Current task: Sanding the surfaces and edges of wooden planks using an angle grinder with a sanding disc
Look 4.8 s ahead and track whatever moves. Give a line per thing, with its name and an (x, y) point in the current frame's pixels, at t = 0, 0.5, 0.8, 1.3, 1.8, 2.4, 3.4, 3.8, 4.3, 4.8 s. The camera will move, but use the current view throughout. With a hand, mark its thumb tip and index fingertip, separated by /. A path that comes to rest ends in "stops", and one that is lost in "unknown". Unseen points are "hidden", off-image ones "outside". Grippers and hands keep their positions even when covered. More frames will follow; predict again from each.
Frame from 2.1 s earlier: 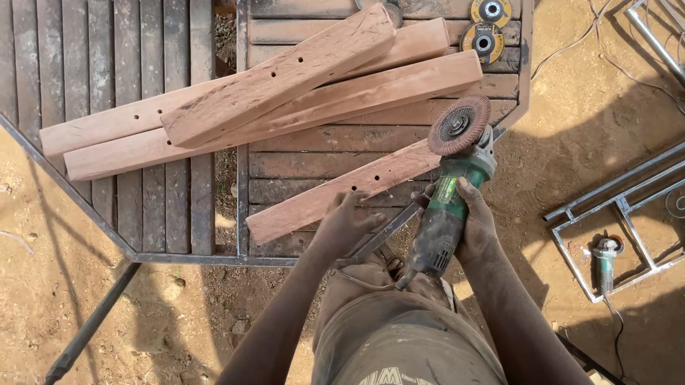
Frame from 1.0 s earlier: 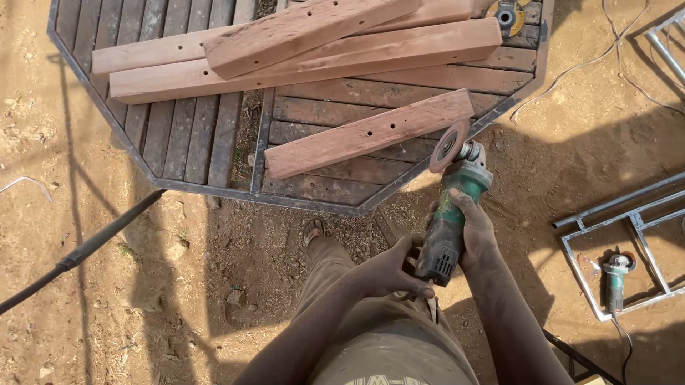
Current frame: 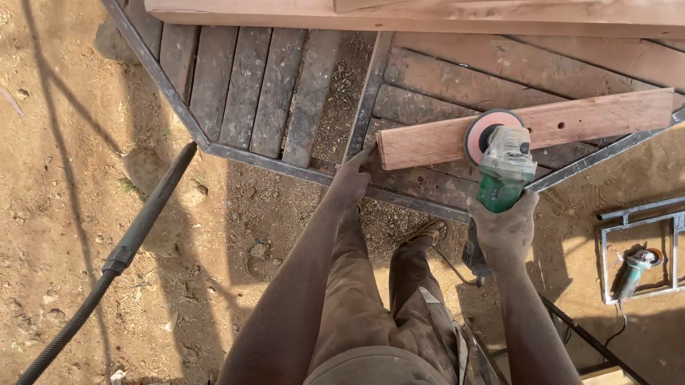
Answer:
green angle grinder with sanding disc: (500, 187) (481, 190) (512, 187) (488, 172) (425, 189) (450, 193) (460, 209) (559, 184) (496, 172) (543, 158)
right hand: (472, 202)/(517, 193) (461, 211)/(500, 192) (484, 200)/(529, 193) (464, 192)/(507, 178) (415, 211)/(446, 186) (433, 215)/(469, 196) (443, 232)/(478, 211) (532, 198)/(579, 191) (484, 196)/(514, 166) (518, 184)/(560, 162)

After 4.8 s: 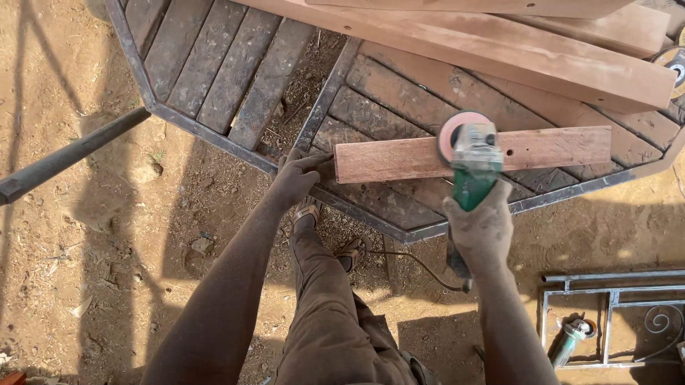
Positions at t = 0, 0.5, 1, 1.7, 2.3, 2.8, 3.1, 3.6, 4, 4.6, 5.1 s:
green angle grinder with sanding disc: (474, 182) (505, 187) (381, 201) (444, 203) (376, 189) (398, 190) (532, 217) (463, 207) (555, 224) (540, 227) (462, 202)
left hand: (318, 182)/(329, 157) (317, 182)/(328, 155) (311, 183)/(326, 155) (309, 182)/(326, 153) (310, 182)/(331, 155) (311, 182)/(330, 154) (311, 178)/(331, 157) (355, 144)/(332, 143) stops
right hand: (448, 203)/(490, 189) (481, 207)/(525, 191) (378, 231)/(408, 200) (424, 227)/(461, 210) (371, 219)/(402, 187) (386, 215)/(420, 188) (504, 229)/(548, 233) (447, 234)/(484, 215) (528, 238)/(579, 236) (513, 244)/(556, 238) (450, 230)/(483, 207)

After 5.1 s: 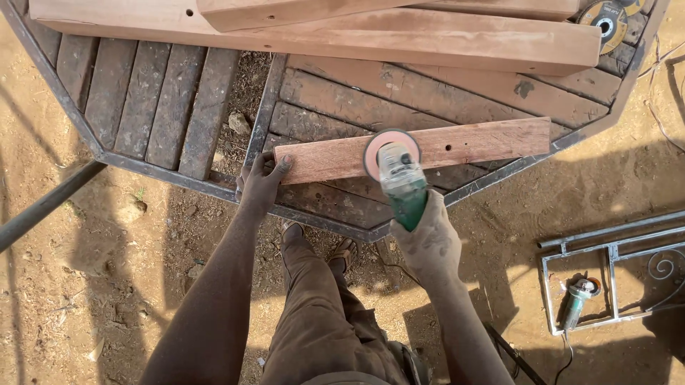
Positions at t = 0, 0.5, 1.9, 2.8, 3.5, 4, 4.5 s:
green angle grinder with sanding disc: (405, 195) (518, 181) (450, 180) (477, 188) (479, 197) (568, 201) (529, 191)
right hand: (397, 224)/(426, 195) (499, 195)/(541, 189) (441, 206)/(472, 180) (462, 213)/(498, 193) (463, 223)/(500, 202) (551, 210)/(589, 209) (512, 212)/(548, 198)

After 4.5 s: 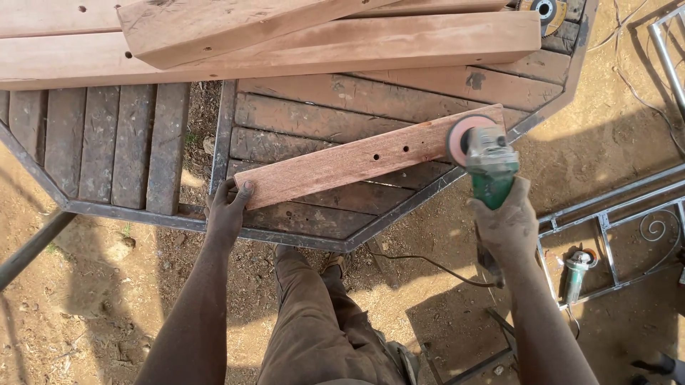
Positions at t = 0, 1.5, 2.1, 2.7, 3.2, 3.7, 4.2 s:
green angle grinder with sanding disc: (490, 180) (437, 186) (477, 184) (550, 153) (430, 178) (532, 156) (382, 195)
right hand: (476, 202)/(510, 183) (433, 216)/(459, 184) (460, 208)/(494, 193) (528, 162)/(569, 164) (426, 206)/(452, 177) (511, 171)/(550, 164) (383, 225)/(406, 189)

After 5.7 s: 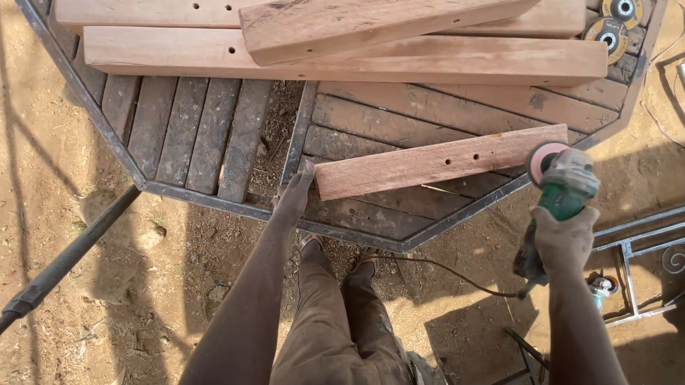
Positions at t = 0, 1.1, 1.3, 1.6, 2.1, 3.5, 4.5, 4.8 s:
green angle grinder with sanding disc: (561, 201) (532, 239) (519, 223) (524, 199) (426, 182) (436, 200) (468, 192) (452, 180)
short reddish wooden plank with drilled holes: (442, 161) (462, 143) (446, 147) (440, 146) (427, 145) (421, 145) (435, 144) (439, 143)
left hand: (305, 164)/(305, 167) (373, 166)/(358, 125) (333, 188)/(298, 140) (323, 184)/(306, 146) (323, 176)/(311, 140) (318, 182)/(310, 144) (326, 178)/(308, 142) (328, 176)/(308, 142)
right hand: (537, 210)/(578, 214) (512, 250)/(533, 247) (498, 231)/(523, 226) (499, 205)/(535, 202) (406, 208)/(444, 190) (413, 218)/(454, 210) (451, 216)/(484, 198) (446, 205)/(474, 179)

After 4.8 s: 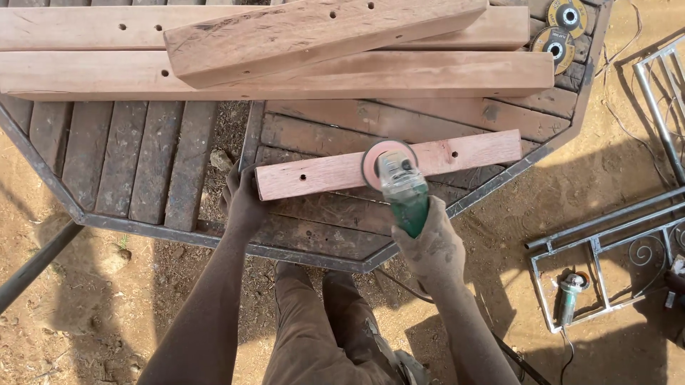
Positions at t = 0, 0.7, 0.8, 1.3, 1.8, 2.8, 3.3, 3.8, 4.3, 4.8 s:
green angle grinder with sanding disc: (406, 201) (394, 189) (419, 189) (477, 178) (520, 188) (545, 205) (438, 202) (584, 198) (537, 252) (504, 217)
short reddish wooden plank with drilled holes: (389, 165) (399, 163) (398, 166) (412, 162) (423, 161) (419, 162) (422, 161) (412, 162) (408, 168) (413, 159)
left hand: (283, 200)/(260, 165) (245, 171)/(242, 154) (314, 165)/(280, 138) (348, 190)/(302, 152) (348, 191)/(311, 158) (347, 191)/(312, 159) (349, 191)/(314, 159) (343, 191)/(302, 161) (381, 194)/(382, 151) (328, 186)/(299, 140)
right hand: (400, 227)/(428, 200) (394, 223)/(417, 188) (413, 218)/(439, 191) (458, 204)/(493, 188) (506, 214)/(538, 198) (524, 226)/(562, 217) (434, 236)/(460, 201) (563, 207)/(596, 213) (514, 258)/(539, 257) (483, 229)/(516, 216)

